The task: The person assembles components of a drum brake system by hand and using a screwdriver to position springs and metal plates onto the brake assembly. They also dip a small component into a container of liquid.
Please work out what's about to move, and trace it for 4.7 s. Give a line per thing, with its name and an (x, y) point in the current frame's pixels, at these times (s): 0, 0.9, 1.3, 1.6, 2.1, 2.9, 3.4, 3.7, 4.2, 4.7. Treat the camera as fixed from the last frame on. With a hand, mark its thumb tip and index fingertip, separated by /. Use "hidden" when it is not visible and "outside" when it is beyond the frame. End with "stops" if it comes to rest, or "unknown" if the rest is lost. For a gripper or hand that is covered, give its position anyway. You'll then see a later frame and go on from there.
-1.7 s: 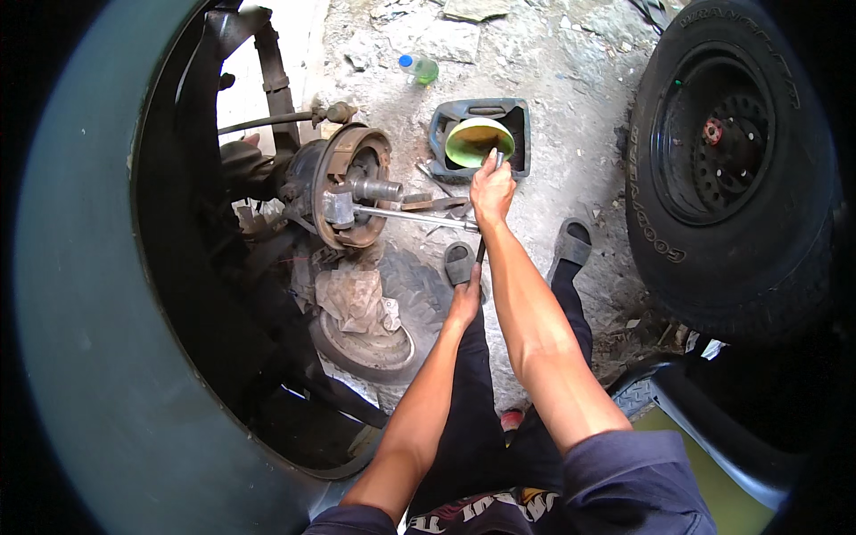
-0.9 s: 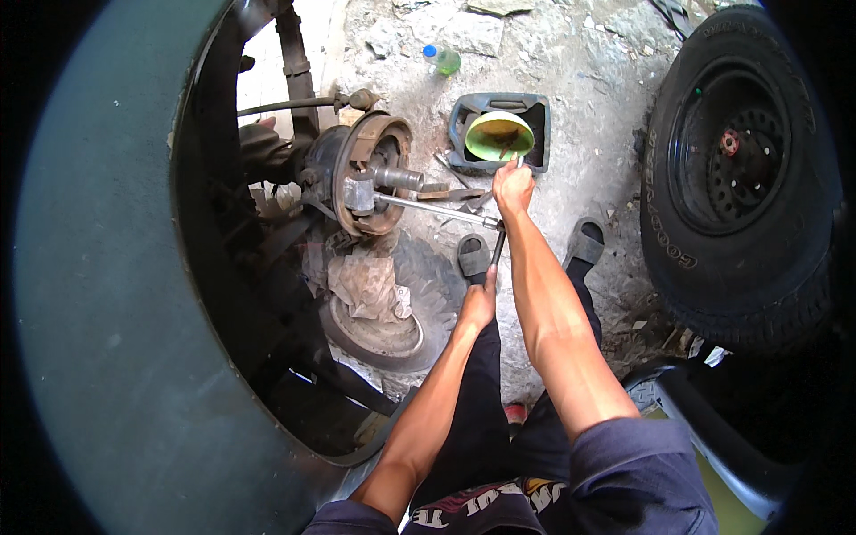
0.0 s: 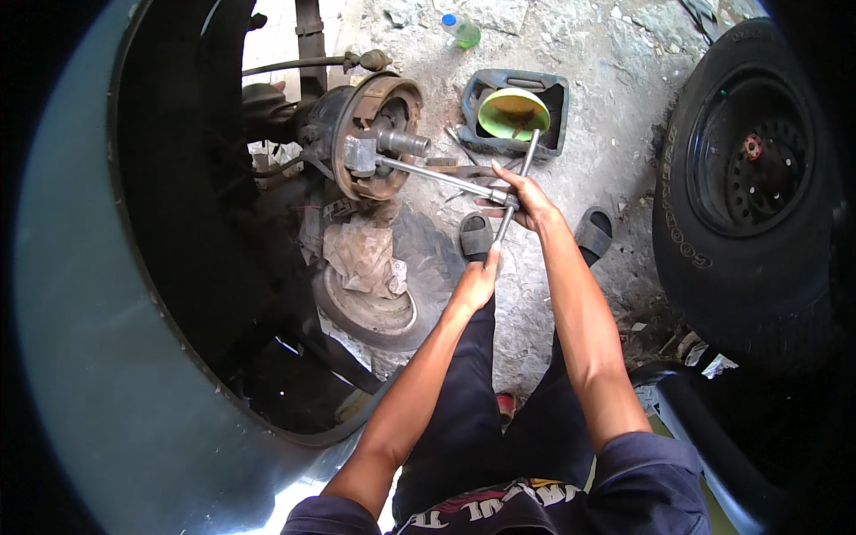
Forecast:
metal T-handle socket wrench: (461, 183) (535, 216) (561, 195) (568, 170) (575, 160) (548, 173) stops
rusty orange brake spring: hidden hidden (517, 131) (517, 131) (517, 131) hidden hidden hidden (506, 132) (455, 159)
left hand: (495, 245)/(490, 285) (434, 220)/(421, 215) (543, 209)/(531, 184) (547, 180)/(546, 168) (551, 174)/(557, 162) (511, 156)/(508, 148) (491, 190)/(488, 178) (484, 189)/(481, 179) (480, 171)/(473, 154) (457, 168)/(467, 164)
right hand: (498, 162)/(482, 175) (569, 232)/(559, 228) (576, 198)/(580, 205) (574, 155)/(578, 166) (597, 139)/(602, 147) (526, 119)/(525, 118) (521, 118)/(527, 117) (545, 115)/(548, 113) (509, 129)/(517, 121) (470, 138)/(469, 128)

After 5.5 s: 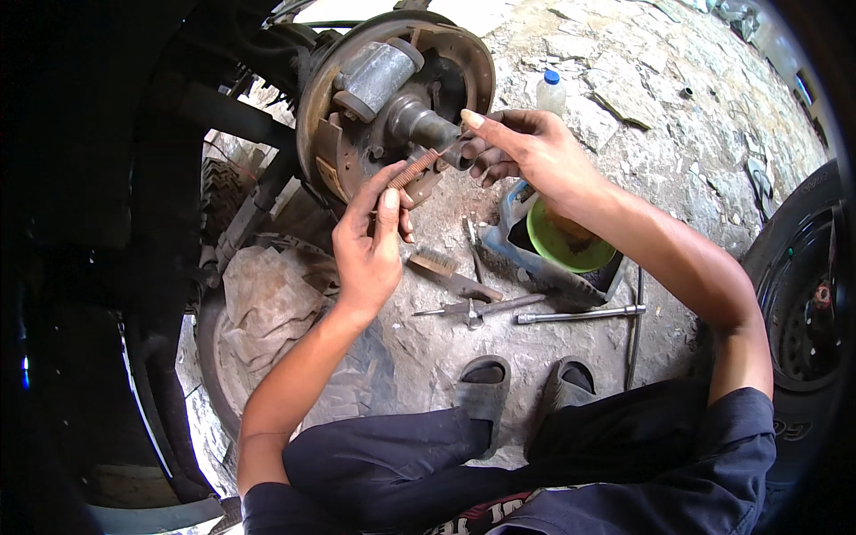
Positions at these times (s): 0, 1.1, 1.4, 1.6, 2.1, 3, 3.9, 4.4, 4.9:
rusty orange brake spring: (413, 170) (415, 164) (415, 145) (402, 128) (395, 134) (387, 154) (395, 144) (387, 155) (383, 157)
left hand: (394, 193)/(402, 167) (374, 182)/(384, 179) (371, 186)/(380, 179) (366, 201)/(372, 188) (324, 206)/(324, 194) (344, 211)/(339, 194) (400, 230)/(399, 213) (409, 231)/(407, 215) (413, 234)/(412, 219)
right hand: (472, 119)/(469, 136) (460, 130)/(455, 117) (457, 137)/(451, 119) (442, 126)/(445, 112) (433, 137)/(439, 129) (416, 154)/(426, 168) (418, 130)/(433, 144) (414, 150)/(424, 167) (413, 158)/(416, 180)

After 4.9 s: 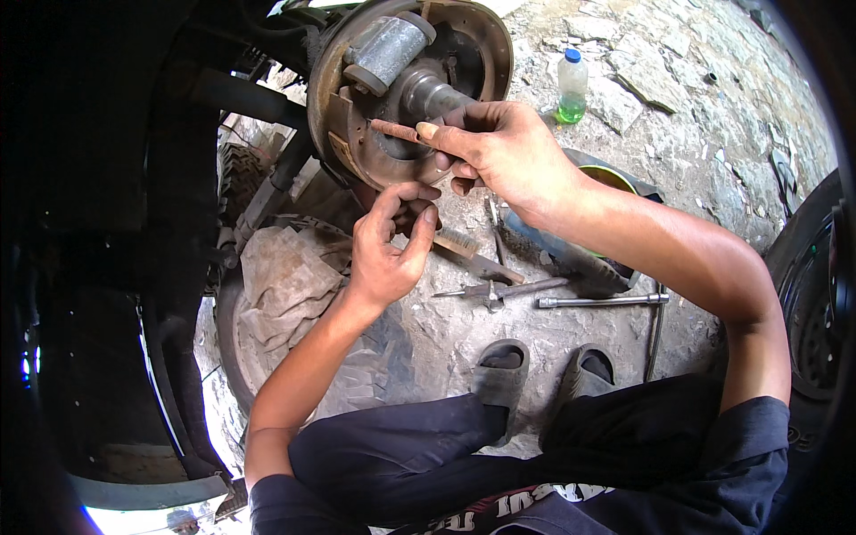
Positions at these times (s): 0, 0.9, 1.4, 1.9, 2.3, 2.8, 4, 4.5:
rusty orange brake spring: (396, 130) (389, 139) (392, 141) (400, 137) (405, 120) (415, 95) (425, 77) (436, 86)
left hand: (429, 210)/(428, 195) (379, 149)/(399, 147) (381, 148)/(400, 146) (392, 144)/(403, 140) (411, 142)/(420, 138) (399, 93)/(419, 99) (404, 76)/(423, 76) (411, 80)/(430, 85)
right hand: (427, 131)/(432, 154) (407, 156)/(410, 172) (413, 155)/(404, 168) (426, 150)/(424, 156) (435, 122)/(446, 126) (438, 85)/(457, 91) (440, 51)/(443, 61) (458, 62)/(459, 75)

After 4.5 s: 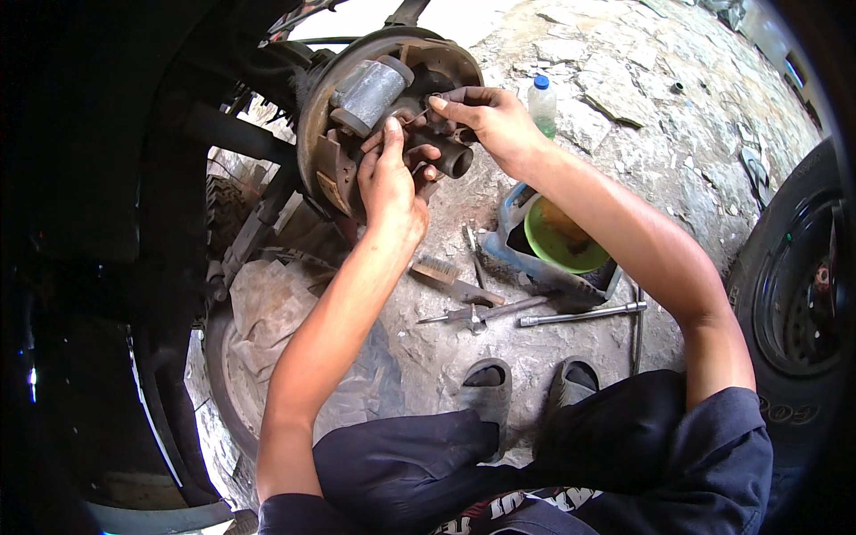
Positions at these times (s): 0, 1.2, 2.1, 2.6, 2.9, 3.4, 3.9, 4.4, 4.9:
rusty orange brake spring: (413, 123) (433, 132) (399, 119) (399, 115) (407, 107) (409, 108) (410, 114) (397, 117) (395, 114)
left hand: (390, 118)/(408, 123) (395, 135)/(440, 134) (384, 132)/(403, 121) (397, 126)/(407, 114) (402, 122)/(411, 111) (408, 123)/(416, 110) (403, 130)/(417, 125) (387, 142)/(395, 131) (380, 140)/(393, 135)
right hand: (433, 100)/(434, 111) (488, 107)/(490, 108) (415, 104)/(420, 111) (405, 102)/(408, 106) (416, 87)/(415, 90) (415, 85)/(416, 88) (415, 94)/(421, 98) (408, 97)/(413, 106) (406, 96)/(411, 104)

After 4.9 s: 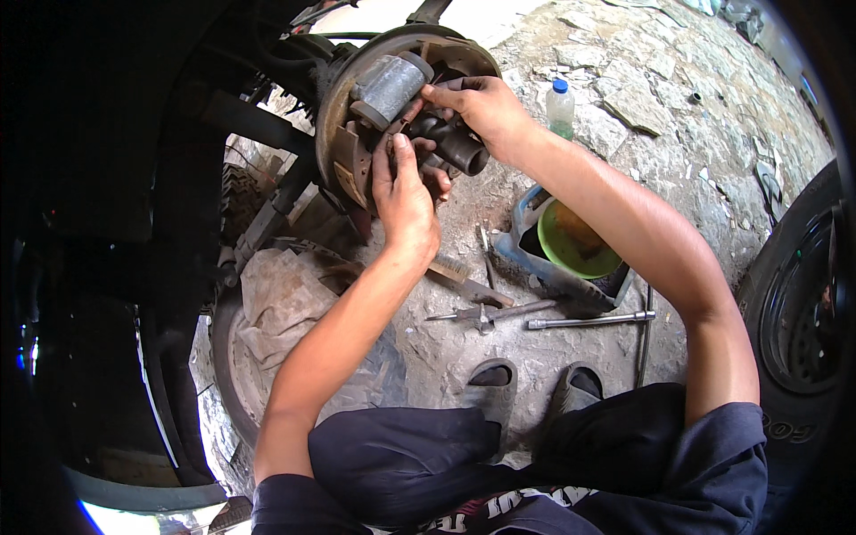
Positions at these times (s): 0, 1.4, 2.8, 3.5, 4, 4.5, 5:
rusty orange brake spring: (413, 111) (410, 111) (442, 112) (445, 109) (432, 108) (433, 103) (427, 101)
dark-handled screwdriver: (459, 314) (459, 314) (459, 314) (446, 314) (429, 279) (452, 183) (430, 174)
left hand: (397, 136)/(411, 131) (411, 121)/(417, 114) (443, 164)/(440, 153) (437, 158)/(435, 146) (417, 148)/(413, 139) (415, 145)/(411, 139) (423, 164)/(408, 139)
right hand: (425, 93)/(430, 102) (443, 117)/(425, 101) (501, 313)/(496, 303) (464, 321)/(460, 309) (439, 298)/(439, 271) (466, 199)/(473, 179) (451, 193)/(449, 169)

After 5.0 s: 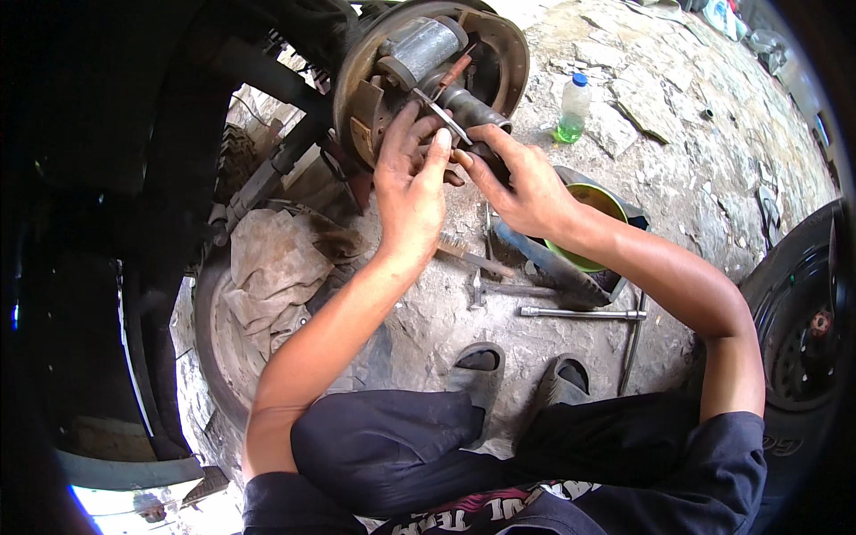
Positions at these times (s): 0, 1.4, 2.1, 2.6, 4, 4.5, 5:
rusty orange brake spring: (456, 70) (447, 77) (441, 79) (448, 74) (458, 70) stops
dark-handled screwdriver: (464, 136) (453, 135) (436, 136) (447, 125) (438, 111) (439, 95) (436, 103)
left hand: (444, 131)/(430, 105) (419, 126)/(438, 124) (442, 128)/(426, 137) (444, 124)/(433, 132) (381, 144)/(305, 102) (408, 138)/(345, 102) (403, 146)/(339, 108)
right hand: (469, 165)/(469, 140) (458, 175)/(449, 129) (458, 177)/(458, 148) (467, 173)/(470, 148) (471, 135)/(471, 113) (462, 123)/(458, 103) (463, 131)/(461, 111)

